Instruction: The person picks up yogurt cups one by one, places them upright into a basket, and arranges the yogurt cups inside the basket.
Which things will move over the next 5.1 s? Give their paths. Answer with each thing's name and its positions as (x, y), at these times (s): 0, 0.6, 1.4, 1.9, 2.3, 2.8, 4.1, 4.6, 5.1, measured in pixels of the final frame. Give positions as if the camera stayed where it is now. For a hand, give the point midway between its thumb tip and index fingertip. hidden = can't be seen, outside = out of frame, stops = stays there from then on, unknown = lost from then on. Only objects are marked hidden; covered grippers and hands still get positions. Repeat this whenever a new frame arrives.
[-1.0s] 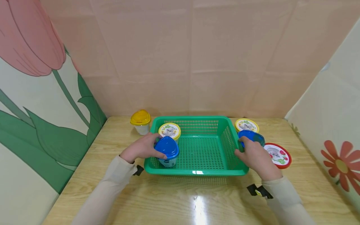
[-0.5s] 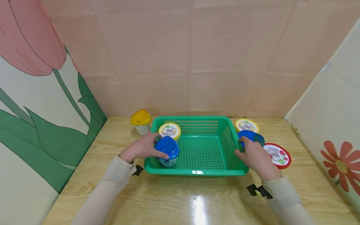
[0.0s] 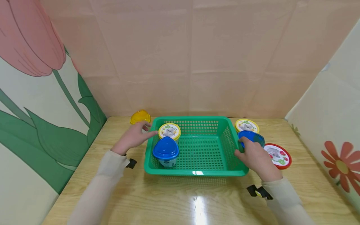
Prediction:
left hand: (160, 129) (143, 118) (146, 118) (147, 118) (147, 118) (146, 118) (145, 118) (145, 118) (142, 116)

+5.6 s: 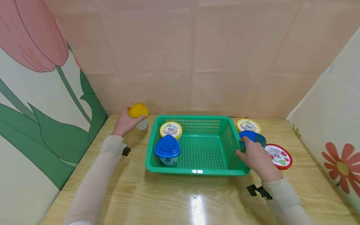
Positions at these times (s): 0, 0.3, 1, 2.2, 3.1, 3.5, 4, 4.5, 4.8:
yogurt cup with translucent yellow triangular lid: (139, 116) (141, 114) (146, 109) (159, 106) (176, 109) (183, 112) (190, 117) (194, 123) (195, 125)
left hand: (145, 112) (146, 109) (151, 106) (165, 103) (183, 106) (191, 109) (197, 113) (202, 119) (203, 122)

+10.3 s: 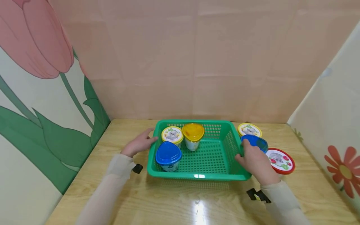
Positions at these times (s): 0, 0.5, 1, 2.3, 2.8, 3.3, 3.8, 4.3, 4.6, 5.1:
yogurt cup with red-rimmed round lid: (278, 163) (278, 163) (278, 163) (278, 163) (276, 163) (273, 162) (276, 161) (282, 156) (285, 150) (285, 139)
right hand: (246, 151) (246, 151) (246, 151) (281, 151) unknown

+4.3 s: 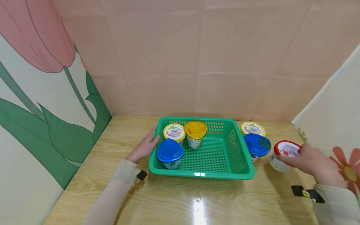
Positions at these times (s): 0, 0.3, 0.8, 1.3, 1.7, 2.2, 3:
yogurt cup with red-rimmed round lid: (286, 156) (289, 150) (290, 140) (282, 132) (271, 128) (252, 125) hidden
right hand: (299, 155) (303, 152) (303, 142) (295, 133) (280, 128) (259, 126) unknown

